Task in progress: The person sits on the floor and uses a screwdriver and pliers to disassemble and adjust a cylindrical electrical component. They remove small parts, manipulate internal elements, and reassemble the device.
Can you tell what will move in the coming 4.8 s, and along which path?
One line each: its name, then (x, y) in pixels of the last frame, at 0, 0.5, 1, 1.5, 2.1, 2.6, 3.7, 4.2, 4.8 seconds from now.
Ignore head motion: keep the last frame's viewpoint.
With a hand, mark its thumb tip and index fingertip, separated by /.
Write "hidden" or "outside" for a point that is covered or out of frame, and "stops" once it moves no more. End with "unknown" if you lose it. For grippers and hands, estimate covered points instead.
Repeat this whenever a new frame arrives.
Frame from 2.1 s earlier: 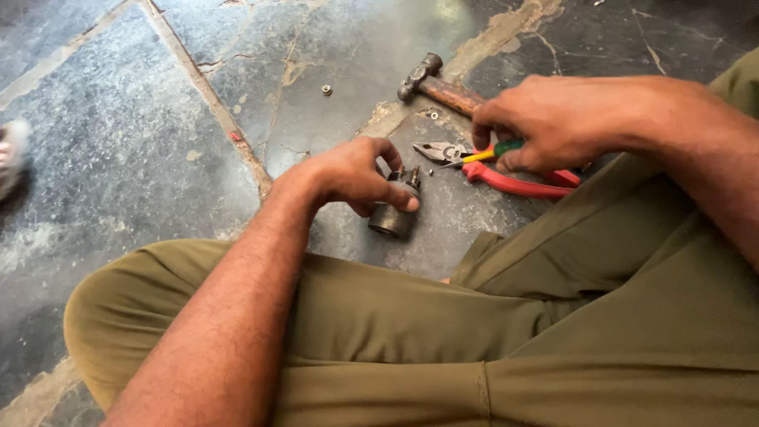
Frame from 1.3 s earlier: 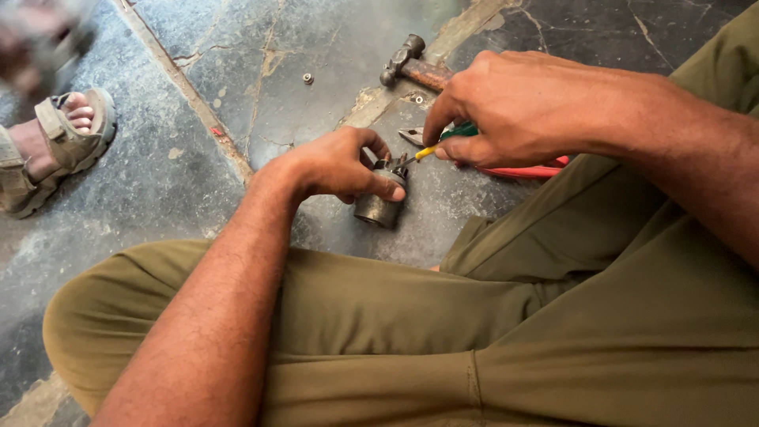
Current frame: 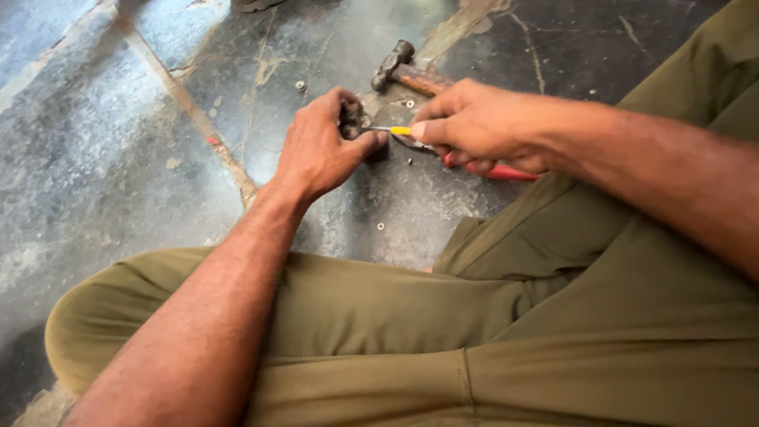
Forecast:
green and yellow screwdriver: (413, 132) (400, 140) (407, 144) (396, 148) (402, 155) (394, 147) (421, 126) (409, 142) (409, 146)
left hand: (381, 137)/(352, 117) (372, 137)/(342, 108) (374, 147)/(341, 119) (367, 146)/(342, 128) (365, 149)/(346, 134) (367, 148)/(342, 136) (377, 153)/(356, 126) stops
right hand: (411, 132)/(409, 147) (402, 150)/(395, 143) (388, 157)/(372, 140) (392, 155)/(369, 141) (392, 167)/(373, 145) (400, 147)/(383, 143) (427, 141)/(406, 120) (424, 158)/(388, 137) (424, 160)/(387, 137)

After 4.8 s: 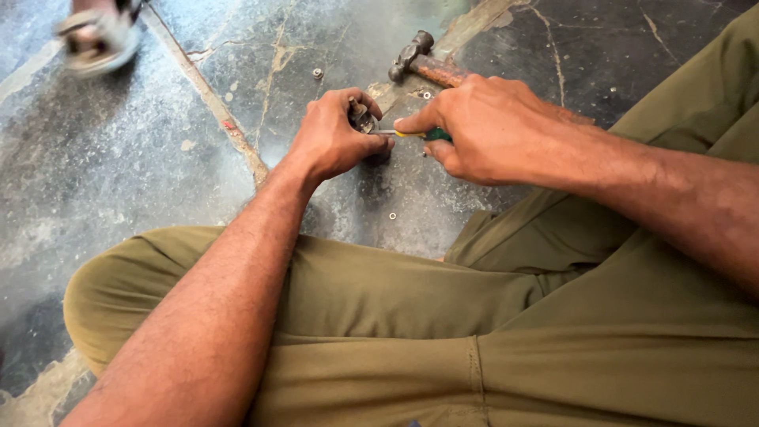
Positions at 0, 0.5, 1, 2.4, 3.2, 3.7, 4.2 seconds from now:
green and yellow screwdriver: (425, 134) (419, 131) (413, 139) (431, 144) (425, 148) (430, 139) (446, 135)
left hand: (386, 142)/(372, 116) (383, 138)/(366, 115) (388, 138)/(371, 117) (395, 147)/(376, 125) (394, 151)/(373, 122) (388, 157)/(369, 121) (399, 160)/(353, 121)
right hand: (439, 149)/(403, 125) (416, 147)/(411, 136) (422, 147)/(406, 135) (425, 153)/(411, 137) (420, 143)/(405, 154) (417, 148)/(409, 137) (427, 152)/(426, 131)

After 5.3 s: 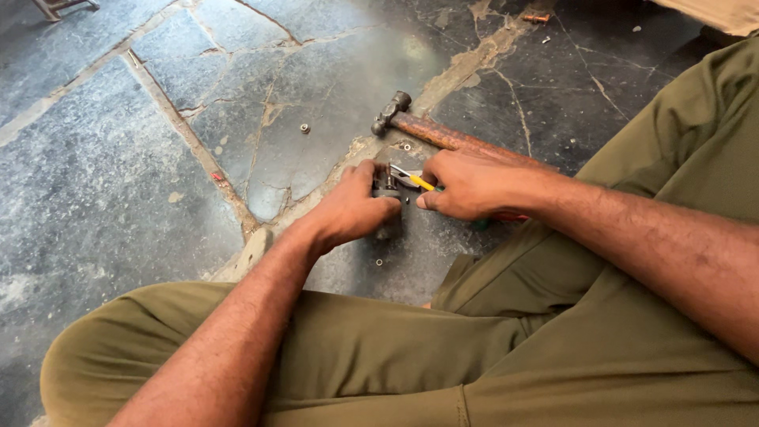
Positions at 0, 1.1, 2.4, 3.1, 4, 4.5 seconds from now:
cylindrical metal solenoid: (387, 204) (375, 193) (373, 231) stops
green and yellow screwdriver: (434, 189) (423, 186) (400, 128) (336, 130) (339, 145) (342, 149)
red-handled pliers: (457, 197) (457, 197) (457, 197) (457, 197) (443, 206) (445, 205)
left hand: (395, 204)/(382, 169) (376, 200)/(371, 182) (395, 156)/(391, 127) (358, 150)/(345, 127) (360, 163)/(349, 150) (364, 168)/(356, 157)
right hand: (417, 207)/(433, 194) (418, 200)/(426, 185) (383, 138)/(380, 99) (434, 206)/(435, 135) (460, 231)/(453, 172) (460, 227)/(453, 171)

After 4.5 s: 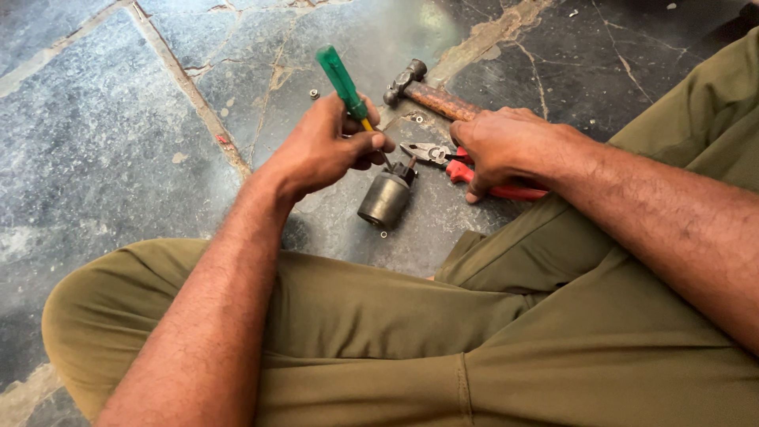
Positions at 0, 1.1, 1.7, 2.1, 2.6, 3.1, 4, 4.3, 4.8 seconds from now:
green and yellow screwdriver: (361, 115) (379, 119) (388, 116) (390, 116) (393, 120) (394, 125) (391, 117) stops
red-handled pliers: (467, 168) (455, 60) (480, 51) (484, 50) (475, 55) (444, 51) (481, 34) (512, 12) outside
left hand: (382, 135)/(373, 124) (400, 146)/(404, 144) (402, 137)/(408, 139) (405, 136)/(410, 141) (407, 144)/(410, 149) (410, 148)/(410, 153) (404, 138)/(403, 150) stops
right hand: (475, 204)/(471, 147) (472, 22)/(451, 53) (475, 20)/(456, 50) (471, 23)/(453, 51) (468, 27)/(451, 52) (464, 30)/(450, 53) (472, 25)/(459, 59) (478, 12)/(462, 44) (441, 64)/(440, 20)

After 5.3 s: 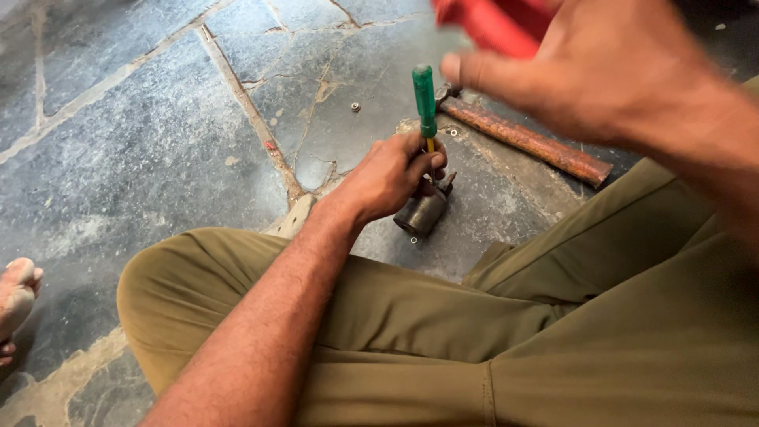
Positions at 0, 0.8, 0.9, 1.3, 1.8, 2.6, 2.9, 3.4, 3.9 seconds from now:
green and yellow screwdriver: (429, 133) (413, 125) (414, 125) (419, 130) (429, 131) (432, 124) (416, 124) (419, 127) (422, 128)
red-handled pliers: (486, 17) (481, 72) (485, 70) (488, 63) (496, 60) (504, 60) (483, 57) (479, 65) (482, 67)
right hand: (459, 73)/(464, 25) (475, 129)/(471, 35) (480, 126)/(476, 32) (484, 122)/(486, 26) (493, 123)/(484, 18) (491, 118)/(499, 24) (477, 112)/(479, 21) (476, 118)/(474, 28) (474, 122)/(472, 30)

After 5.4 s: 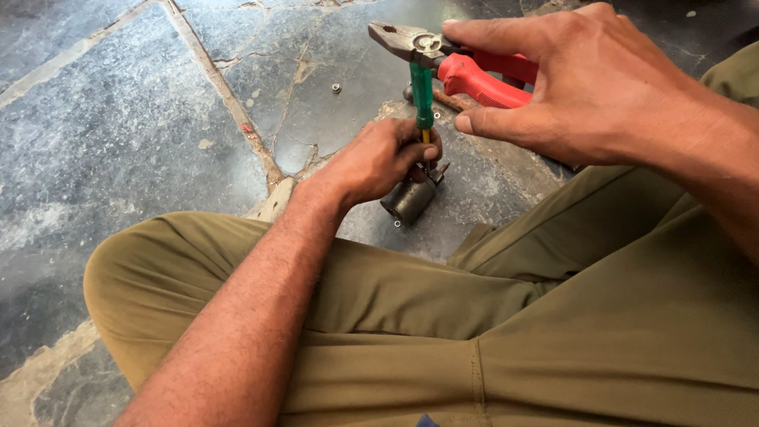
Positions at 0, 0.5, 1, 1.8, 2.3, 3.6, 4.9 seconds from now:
cylindrical metal solenoid: (412, 196) (412, 196) (412, 196) (421, 201) (412, 159) (385, 142) (390, 140)
green and yellow screwdriver: (425, 125) (431, 124) (422, 117) (442, 125) (473, 91) (452, 141) (457, 157)
red-handled pliers: (468, 69) (494, 39) (518, 12) (478, 169) stops
left hand: (432, 148)/(427, 151) (438, 148)/(433, 153) (431, 141)/(428, 145) (445, 191)/(423, 135) (429, 174)/(411, 145) (406, 156)/(386, 126) (412, 153)/(384, 133)
right hand: (470, 124)/(462, 28) (509, 105)/(510, 28) (511, 81)/(531, 8) (422, 103)/(417, 66) (480, 63)/(490, 42) (467, 148)/(449, 126) (465, 177)/(447, 152)

